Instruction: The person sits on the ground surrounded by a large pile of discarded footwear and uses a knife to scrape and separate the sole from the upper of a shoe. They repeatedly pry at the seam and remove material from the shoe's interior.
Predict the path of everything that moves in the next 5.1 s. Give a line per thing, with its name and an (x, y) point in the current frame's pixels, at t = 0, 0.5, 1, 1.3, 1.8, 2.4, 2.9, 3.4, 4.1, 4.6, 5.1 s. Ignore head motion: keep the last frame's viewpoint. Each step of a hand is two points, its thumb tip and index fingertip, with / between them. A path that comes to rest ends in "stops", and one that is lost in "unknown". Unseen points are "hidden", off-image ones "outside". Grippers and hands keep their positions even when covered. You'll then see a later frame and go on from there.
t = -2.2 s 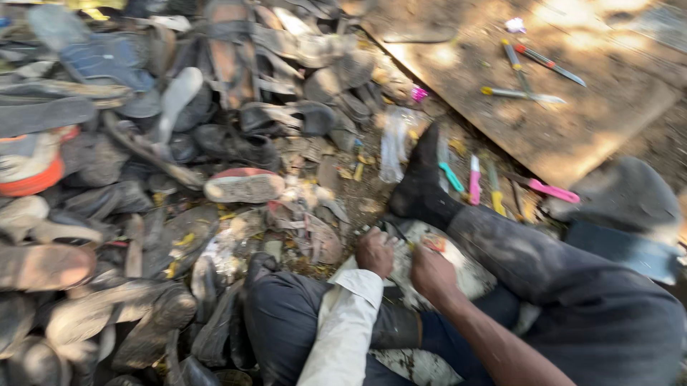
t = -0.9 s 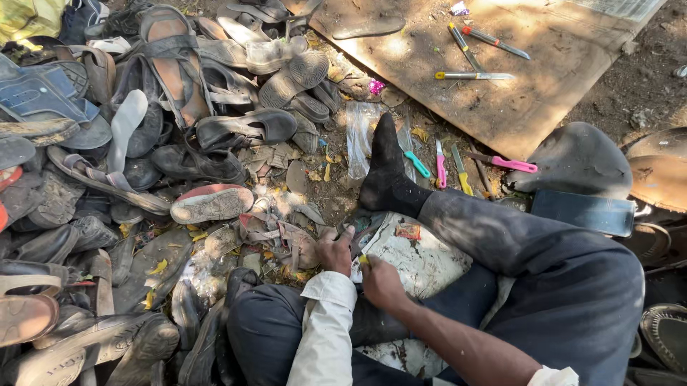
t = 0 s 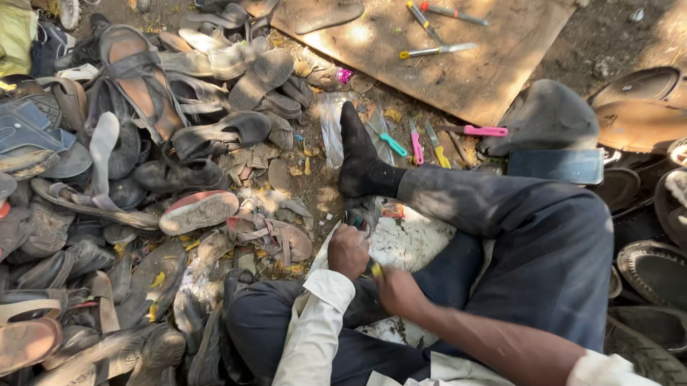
yellow-handled knife: (375, 268) (365, 281) (348, 274) (372, 272) (381, 233) (362, 233) (360, 230) (357, 228) (361, 247) (367, 245) (373, 250)
small sandal with red-edged green footbed: (360, 218) (362, 225) (351, 229) (356, 233) (330, 231) (318, 226) (320, 224) (327, 214) (334, 214) (342, 224) (346, 223)
left hand: (370, 242)/(363, 244) (361, 231)/(359, 237) (339, 226)/(342, 226) (345, 241)/(349, 242) (368, 224)/(361, 226) (343, 214)/(342, 217) (332, 196)/(331, 202) (337, 216)/(332, 213) (342, 223)/(323, 204) (353, 239)/(346, 236) (357, 233)/(350, 230)
right hand: (376, 277)/(381, 278) (362, 294)/(367, 291) (342, 286)/(347, 291) (372, 283)/(371, 289) (384, 240)/(387, 237) (367, 241)/(368, 247) (366, 237)/(367, 234) (358, 233)/(361, 233) (368, 254)/(368, 256) (368, 251)/(371, 256) (375, 258)/(376, 261)

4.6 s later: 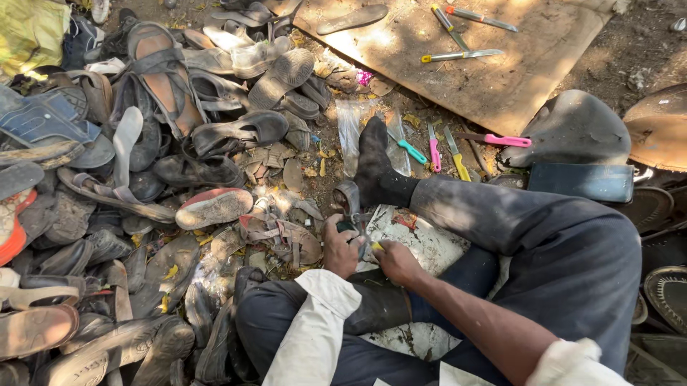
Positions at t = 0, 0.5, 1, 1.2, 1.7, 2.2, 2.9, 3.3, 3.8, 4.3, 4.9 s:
yellow-handled knife: (375, 246) (381, 251) (386, 273) (387, 276) (388, 272) (381, 251) hidden hidden (402, 247) (380, 250) (388, 228)
small sandal with red-edged green footbed: (351, 223) (355, 222) (361, 224) (364, 224) (375, 228) (359, 234) (357, 230) (356, 233) (356, 233) (358, 230) (341, 242)
dark sandal straps: (348, 198) (348, 196) (355, 197) (353, 198) (362, 196) (319, 239) (320, 244) (331, 275) (310, 246) hidden hidden
left hand: (362, 239)/(354, 235) (366, 233)/(359, 229) (372, 234)/(364, 225) (369, 234)/(362, 220) (375, 232)/(378, 231) (348, 248)/(337, 251) (346, 254)/(337, 263) (358, 269)/(356, 282) (331, 244)/(319, 248) (359, 242)/(346, 245) (330, 249)/(319, 252)
right hand: (376, 252)/(378, 256) (383, 259)/(383, 262) (390, 285)/(391, 286) (391, 292)/(393, 300) (382, 278)/(388, 285) (390, 263)/(387, 252) (365, 265)/(367, 260) (391, 279)/(374, 268) (422, 261)/(413, 247) (385, 256)/(377, 238) (402, 246)/(398, 229)

